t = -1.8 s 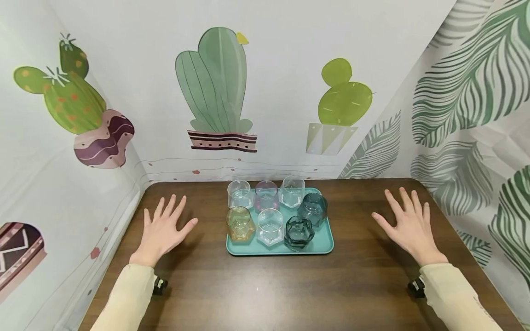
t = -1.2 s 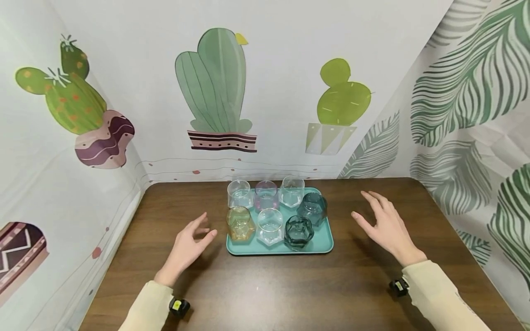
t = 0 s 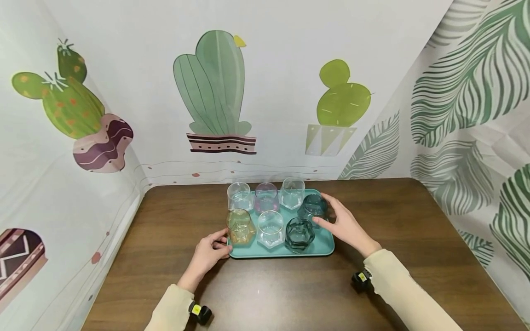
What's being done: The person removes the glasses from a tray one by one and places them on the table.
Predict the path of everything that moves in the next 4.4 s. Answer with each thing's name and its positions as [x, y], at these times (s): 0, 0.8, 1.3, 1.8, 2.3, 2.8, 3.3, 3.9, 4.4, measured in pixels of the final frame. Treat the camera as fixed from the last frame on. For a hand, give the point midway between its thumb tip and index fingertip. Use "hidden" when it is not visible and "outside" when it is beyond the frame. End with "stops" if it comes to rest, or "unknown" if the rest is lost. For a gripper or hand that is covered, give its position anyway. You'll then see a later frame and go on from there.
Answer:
smoky gray glass: [313, 209] [317, 207] [337, 201] [363, 195] [382, 191] [393, 184] [398, 183] stops
right hand: [319, 207] [321, 205] [343, 197] [371, 192] [389, 186] [402, 178] [409, 179] [410, 179] [415, 178]

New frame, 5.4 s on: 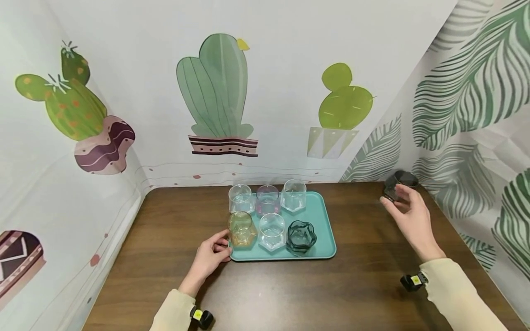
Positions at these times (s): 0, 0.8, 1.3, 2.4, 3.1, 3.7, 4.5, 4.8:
dark green faceted glass: [301, 237] [301, 237] [301, 237] [301, 237] [318, 232] [341, 216] [367, 197] [371, 191]
right hand: [393, 192] [347, 215] [319, 231] [303, 235] [321, 229] [347, 212] [375, 192] [379, 186]

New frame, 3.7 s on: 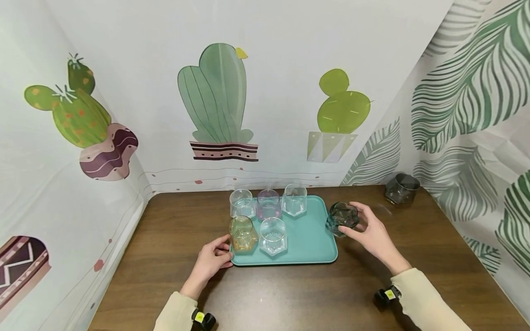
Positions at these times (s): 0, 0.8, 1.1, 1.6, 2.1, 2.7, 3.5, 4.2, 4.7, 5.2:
dark green faceted glass: [342, 220] [368, 200] [372, 194] stops
right hand: [348, 216] [376, 195] [380, 189] [380, 188] [382, 190] [382, 190] [386, 189] [386, 192] [373, 196] [348, 202]

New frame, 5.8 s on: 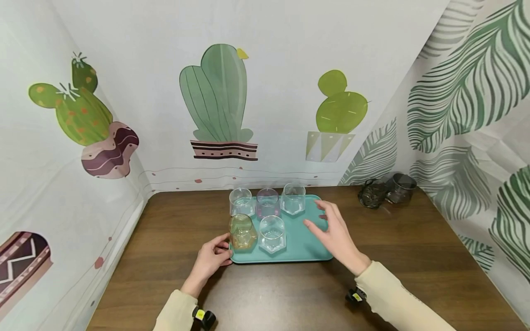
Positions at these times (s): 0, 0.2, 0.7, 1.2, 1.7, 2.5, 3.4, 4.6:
clear hexagonal glass: [272, 234] [272, 234] [272, 234] [272, 235] [273, 234] [289, 233] [319, 219] [348, 198]
right hand: [312, 212] [299, 218] [279, 228] [273, 229] [273, 228] [290, 229] [323, 214] [354, 194]

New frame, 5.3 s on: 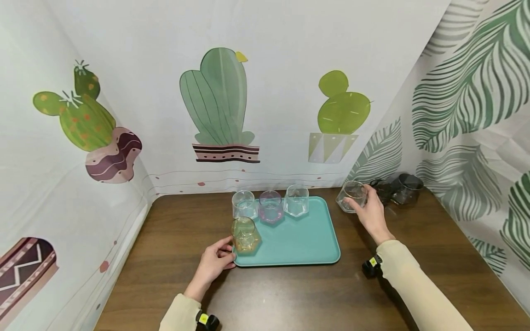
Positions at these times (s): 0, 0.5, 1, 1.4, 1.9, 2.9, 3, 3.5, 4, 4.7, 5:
right hand: [359, 192] [362, 194] [363, 192] [365, 191] [366, 190] [348, 197] [344, 198] [310, 206] [278, 217] [246, 228] [243, 230]

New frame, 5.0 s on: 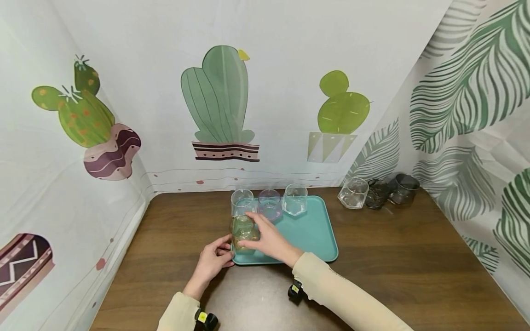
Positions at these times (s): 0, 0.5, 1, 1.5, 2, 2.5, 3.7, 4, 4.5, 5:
amber glass: [245, 234] [250, 235] [267, 237] [289, 236] [321, 228] [351, 222] [413, 213] [417, 211] stops
right hand: [242, 229] [248, 231] [265, 233] [290, 231] [323, 224] [357, 218] [425, 209] [428, 207] stops

